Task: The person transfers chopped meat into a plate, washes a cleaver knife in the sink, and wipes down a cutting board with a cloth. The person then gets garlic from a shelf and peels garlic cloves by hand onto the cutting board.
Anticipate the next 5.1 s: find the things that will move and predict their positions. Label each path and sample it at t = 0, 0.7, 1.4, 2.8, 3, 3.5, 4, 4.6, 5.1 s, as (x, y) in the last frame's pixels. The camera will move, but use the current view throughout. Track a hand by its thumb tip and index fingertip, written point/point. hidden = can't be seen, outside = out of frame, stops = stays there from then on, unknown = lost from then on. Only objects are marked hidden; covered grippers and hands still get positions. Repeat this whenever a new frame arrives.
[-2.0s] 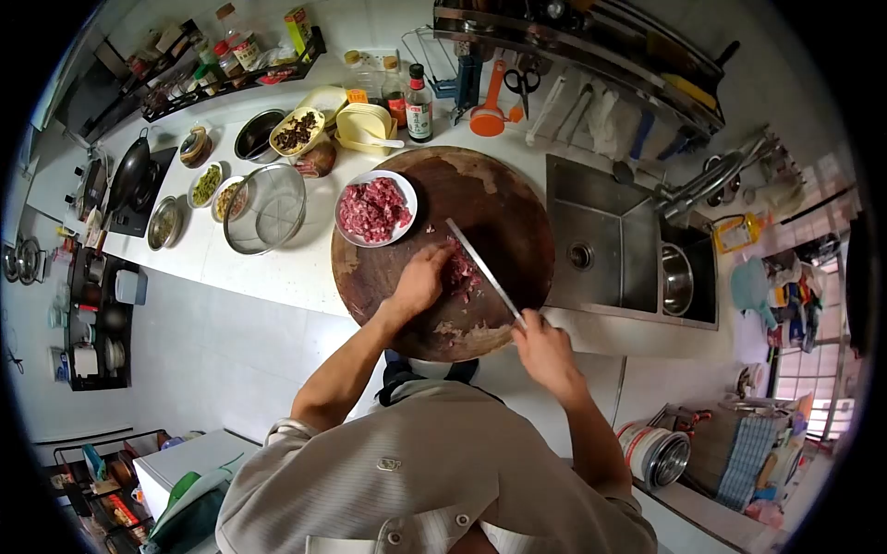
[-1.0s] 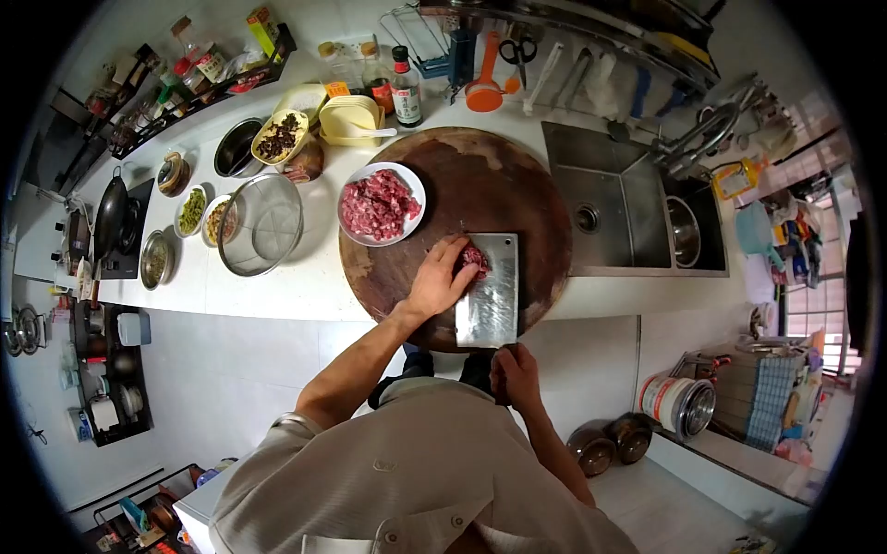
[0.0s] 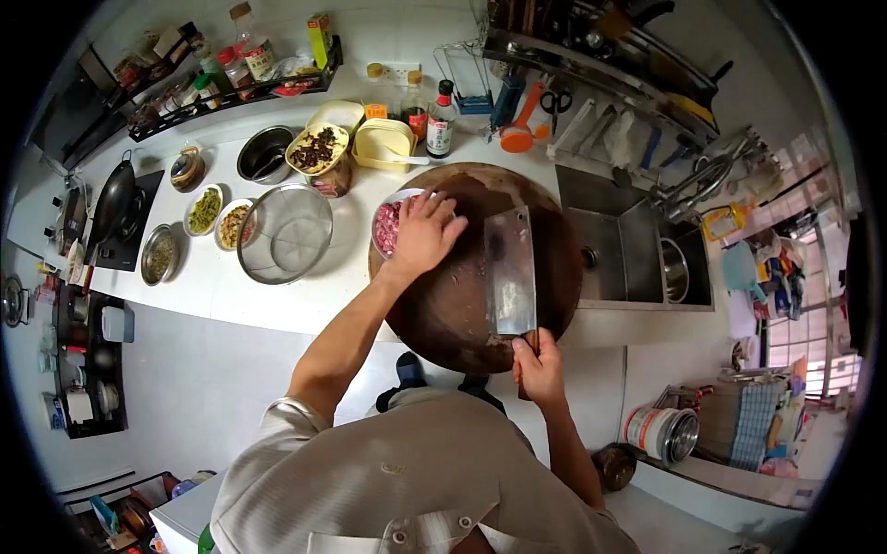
steel cleaver with wooden handle: (511, 277) (533, 262) (561, 280) (477, 255) (474, 256) (497, 231) (542, 230) (521, 250) (524, 253)
white plate of chopped meat: (402, 224) (402, 224) (402, 224) (402, 224) (402, 224) (402, 224) (415, 228) (405, 228) (406, 248)
left hand: (459, 218)/(449, 203) (382, 262)/(384, 265) (502, 301)/(498, 298) (425, 219)/(436, 227) (434, 237)/(434, 242) (418, 241)/(424, 247) (399, 233)/(376, 226) (392, 257)/(397, 258) (394, 288)/(400, 287)
right hand: (519, 340)/(522, 347) (553, 319)/(555, 324) (573, 329)/(576, 336) (515, 300)/(514, 306) (511, 303)/(510, 309) (529, 279)/(525, 284) (554, 290)/(560, 290) (546, 308)/(551, 285) (548, 316)/(551, 291)

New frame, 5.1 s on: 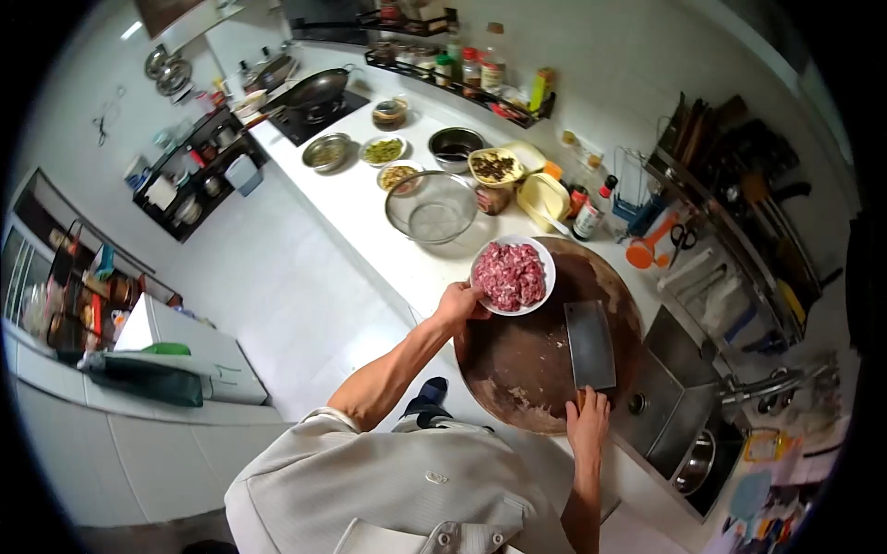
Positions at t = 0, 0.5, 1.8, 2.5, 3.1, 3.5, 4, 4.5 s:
steel cleaver with wooden handle: (590, 348) (588, 352) (581, 369) (581, 369) (581, 369) (597, 360) (592, 349) (485, 382)
white plate of chopped meat: (511, 276) (375, 284) (364, 196) stops
left hand: (483, 292)/(487, 297) (358, 307)/(364, 308) (356, 179)/(360, 183) outside (719, 48)/(722, 2) (673, 199)/(694, 150) (474, 290)/(475, 289) (466, 286)/(468, 291)
right hand: (571, 407)/(589, 389) (594, 399)/(611, 387) (454, 342)/(463, 332) (466, 302)/(479, 279) (660, 417)/(681, 406) (575, 415)/(593, 401) (576, 397)/(593, 383) (476, 433)/(491, 417)

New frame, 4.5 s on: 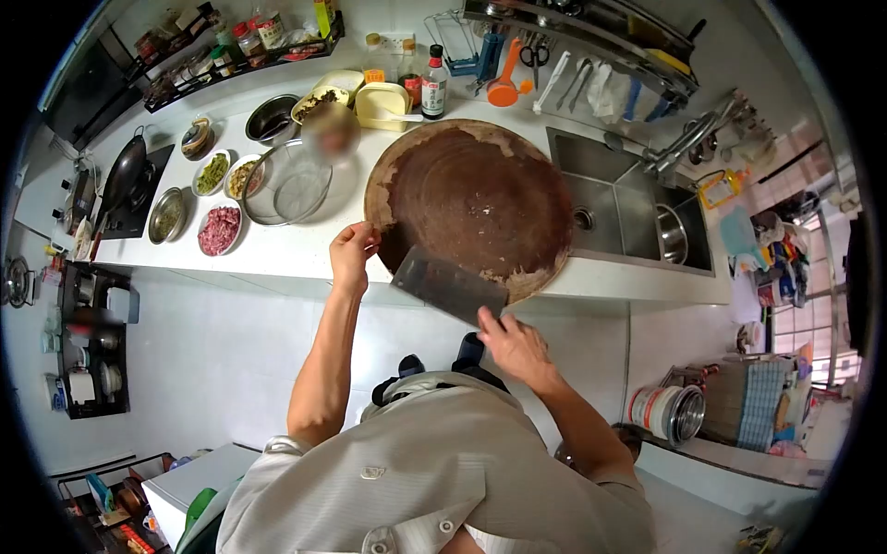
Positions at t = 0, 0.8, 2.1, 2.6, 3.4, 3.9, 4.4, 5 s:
steel cleaver with wooden handle: (453, 288) (461, 271) (470, 242) (479, 233) (463, 223) (433, 211) (430, 196) (425, 205)
left hand: (366, 223)/(372, 226) (370, 232)/(375, 236) (346, 243)/(351, 243) (351, 243)/(356, 246) (364, 209)/(369, 214) (361, 186)/(366, 188) (378, 177)/(384, 180) (397, 178)/(403, 181)
right hand: (483, 337)/(483, 313) (491, 323)/(491, 301) (485, 287)/(492, 263) (493, 277)/(502, 252) (463, 277)/(473, 249) (422, 267)/(442, 246) (414, 246)/(437, 230) (407, 255)/(429, 237)

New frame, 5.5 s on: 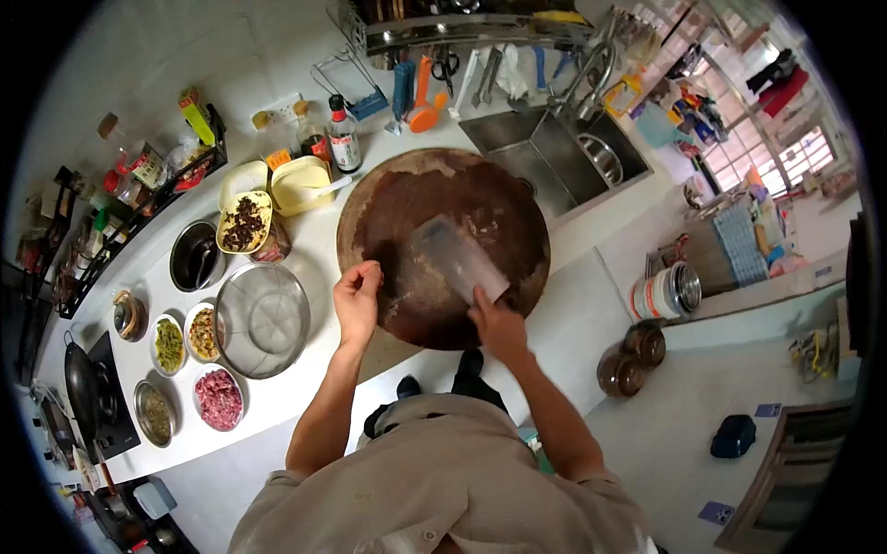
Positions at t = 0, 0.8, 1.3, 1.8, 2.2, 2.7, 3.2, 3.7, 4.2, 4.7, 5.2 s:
steel cleaver with wooden handle: (463, 262) (558, 165) (557, 153) (520, 243) (514, 211) (488, 278) (511, 191) (478, 226) (503, 258) (546, 168) (549, 170)
left hand: (375, 271)/(380, 271) (417, 252)/(420, 252) (495, 249)/(496, 254) (465, 224)/(468, 224) (452, 246)/(453, 246) (430, 263)/(433, 263) (423, 283)/(427, 281) (420, 287)/(425, 284) (456, 255)/(459, 256) (548, 210)/(541, 208) (560, 182)/(553, 183)
right hand: (471, 313)/(478, 287) (564, 189)/(567, 171) (566, 165)/(560, 168) (560, 272)/(549, 249) (553, 249)/(547, 224) (530, 306)/(515, 280) (537, 233)/(534, 209) (503, 267)/(496, 244) (539, 294)/(533, 266) (567, 208)/(566, 184) (584, 128)/(585, 128)

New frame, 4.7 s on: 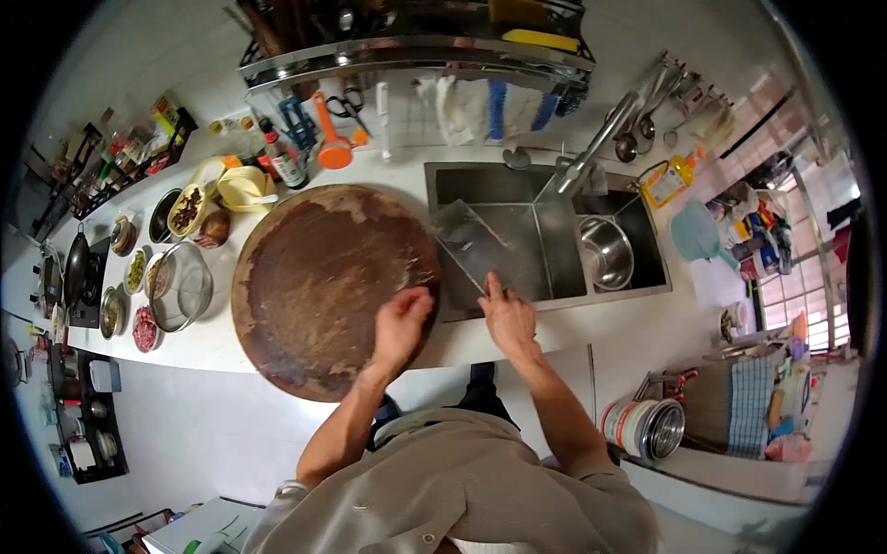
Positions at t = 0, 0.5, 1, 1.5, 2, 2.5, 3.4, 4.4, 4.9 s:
steel cleaver with wooden handle: (473, 245) (503, 247) (519, 235) (514, 229) (518, 238) (536, 239) (552, 223) (545, 225) (550, 220)
left hand: (425, 298)/(427, 292) (508, 266)/(502, 265) (521, 253)/(513, 255) (522, 251)/(518, 250) (518, 258)/(512, 261) (539, 242)/(531, 239) (562, 230)/(543, 209) (537, 203)/(537, 207) (559, 207)/(539, 186)
right hand: (481, 302)/(494, 273) (576, 208)/(581, 207) (541, 170)/(543, 153) (524, 245)/(516, 232) (539, 229)/(545, 217) (533, 271)/(536, 256) (574, 265)/(564, 257) (567, 270)/(562, 264) (576, 267)/(564, 256)

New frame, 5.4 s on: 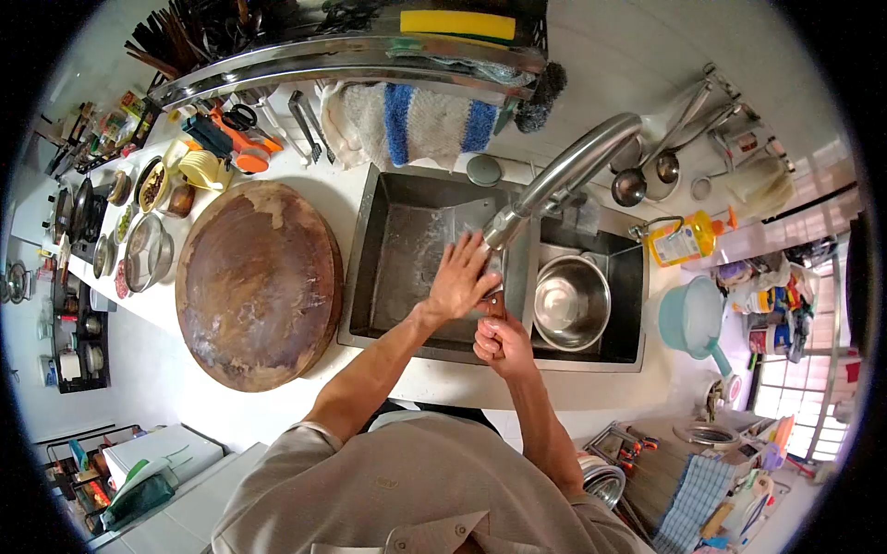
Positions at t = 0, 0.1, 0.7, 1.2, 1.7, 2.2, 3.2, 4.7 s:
steel cleaver with wooden handle: (474, 256) (472, 257) (465, 272) (461, 266) (364, 279) (202, 365) (213, 326) (260, 277)
left hand: (493, 274)/(477, 236) (479, 266)/(462, 230) (459, 264)/(465, 261) (462, 278)/(455, 268) (322, 327)/(312, 309) (159, 356)/(161, 353) stops
right hand: (489, 320)/(480, 304) (490, 323)/(482, 307) (480, 342)/(492, 315) (468, 309)/(469, 314) (390, 330)/(398, 309) (230, 407)/(221, 386) (230, 373)/(232, 348) (265, 327)/(283, 308)

